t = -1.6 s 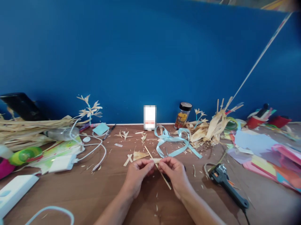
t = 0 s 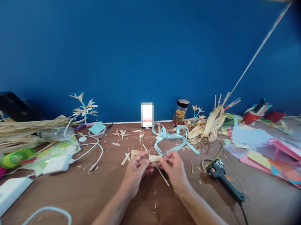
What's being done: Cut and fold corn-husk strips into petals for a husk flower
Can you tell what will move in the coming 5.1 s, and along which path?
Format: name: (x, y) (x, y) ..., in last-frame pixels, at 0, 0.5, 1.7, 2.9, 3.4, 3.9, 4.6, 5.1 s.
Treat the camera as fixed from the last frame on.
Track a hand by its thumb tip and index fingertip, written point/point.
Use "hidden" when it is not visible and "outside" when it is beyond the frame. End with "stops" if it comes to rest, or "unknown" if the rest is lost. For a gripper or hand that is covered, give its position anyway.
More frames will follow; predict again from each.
folded corn-husk piece: (155, 158) (153, 160) (154, 160) (153, 163) (156, 161) (152, 159) (145, 155) (151, 162)
black-handled scissors: (166, 172) (166, 172) (166, 172) (166, 172) (166, 172) (166, 172) (177, 156) (160, 164)
left hand: (150, 159)/(149, 152) (153, 162)/(150, 155) (153, 162)/(151, 156) (156, 165)/(153, 154) (155, 166)/(155, 156) (153, 163)/(154, 161) (147, 158)/(147, 159) (152, 164)/(151, 168)
right hand: (161, 159)/(167, 158) (159, 160)/(165, 160) (159, 159)/(166, 159) (158, 162)/(162, 159) (164, 157)/(166, 154) (171, 152)/(172, 149) (178, 157)/(173, 154) (160, 165)/(157, 156)

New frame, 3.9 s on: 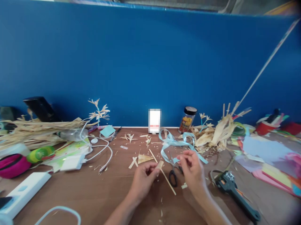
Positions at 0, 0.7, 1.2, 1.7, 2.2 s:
folded corn-husk piece: (160, 165) (153, 160) (160, 167) (160, 168) (145, 155)
black-handled scissors: (174, 173) (185, 164) (168, 170) (167, 164) (168, 170)
left hand: (161, 168)/(162, 166) (156, 163)/(155, 164) (161, 169)/(160, 174) (162, 170)/(160, 174) (148, 160)/(145, 158)
right hand: (179, 159)/(180, 156) (186, 165)/(181, 162) (168, 171)/(165, 162) (171, 173)/(167, 161) (166, 175)/(167, 172)

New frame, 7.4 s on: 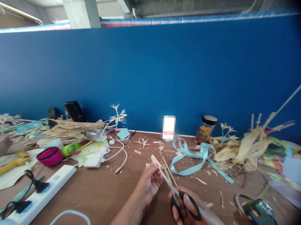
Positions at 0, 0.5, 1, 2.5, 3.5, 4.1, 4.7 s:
black-handled scissors: (176, 194) (178, 194) (179, 191) (181, 193) (191, 179) stops
right hand: (184, 194)/(172, 196) (184, 192)/(172, 195) (186, 188)/(173, 192) (184, 188)/(175, 193) (195, 184)/(193, 169) (194, 181)/(195, 176) (197, 182)/(196, 174)

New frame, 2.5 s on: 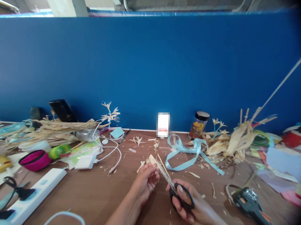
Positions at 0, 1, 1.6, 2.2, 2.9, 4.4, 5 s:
folded corn-husk piece: (152, 160) (150, 160) (152, 161) (152, 161) (152, 161) (169, 174) (169, 174)
black-handled scissors: (174, 189) (185, 174) (186, 171) (186, 171) (185, 173) (192, 170) (192, 170)
left hand: (156, 165)/(154, 166) (153, 163)/(151, 165) (155, 164)/(153, 167) (155, 165)/(154, 167) (156, 165)/(154, 167) (170, 178)/(168, 183) (172, 181)/(169, 184)
right hand: (177, 183)/(169, 188) (188, 178)/(187, 164) (188, 175)/(188, 171) (190, 176)/(190, 169) (192, 182)/(188, 170) (174, 180)/(172, 179) (174, 183)/(168, 179)

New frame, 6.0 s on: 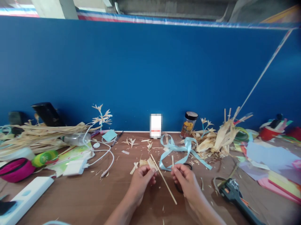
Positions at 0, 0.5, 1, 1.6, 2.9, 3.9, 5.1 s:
folded corn-husk piece: (152, 164) (162, 176) (171, 191) (158, 170) (163, 174) stops
thin corn-husk strip: (173, 161) (168, 163) (167, 166) stops
left hand: (157, 169)/(156, 173) (163, 179)/(162, 183) (169, 194)/(171, 199) (159, 173)/(160, 178) (162, 176)/(162, 178) (162, 175)/(160, 179) (160, 171)/(159, 165)
right hand: (174, 167)/(173, 172) (172, 170)/(171, 171) (174, 171)/(171, 167) (173, 173)/(170, 169) (168, 177)/(168, 177) (167, 174)/(170, 177) (170, 171)/(175, 171)

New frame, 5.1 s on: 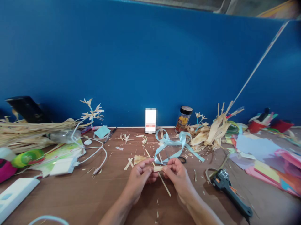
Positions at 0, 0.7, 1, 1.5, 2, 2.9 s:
folded corn-husk piece: (159, 168) (159, 169) (156, 173) (158, 172) (159, 172) (149, 161)
black-handled scissors: (176, 161) (176, 161) (176, 161) (176, 161) (176, 161) (174, 167)
left hand: (154, 166)/(153, 160) (154, 169)/(152, 162) (158, 172)/(156, 163) (157, 171)/(156, 164) (159, 174)/(159, 169) (151, 164)/(151, 162)
right hand: (164, 165)/(169, 165) (164, 164)/(164, 163) (160, 171)/(163, 165) (164, 168)/(166, 164) (170, 164)/(169, 160) (178, 170)/(178, 173)

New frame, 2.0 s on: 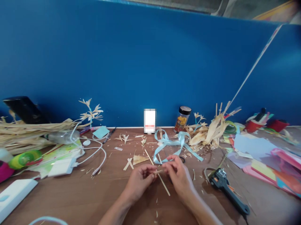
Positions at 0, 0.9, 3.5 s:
folded corn-husk piece: (158, 172) (149, 161) (165, 115)
black-handled scissors: (176, 161) (173, 167) hidden
light blue ribbon: (176, 144) (176, 144) (185, 148)
left hand: (158, 174)/(158, 169) (150, 164)/(150, 162) (165, 113)/(164, 113)
right hand: (169, 164)/(168, 159) (177, 169)/(177, 173) unknown

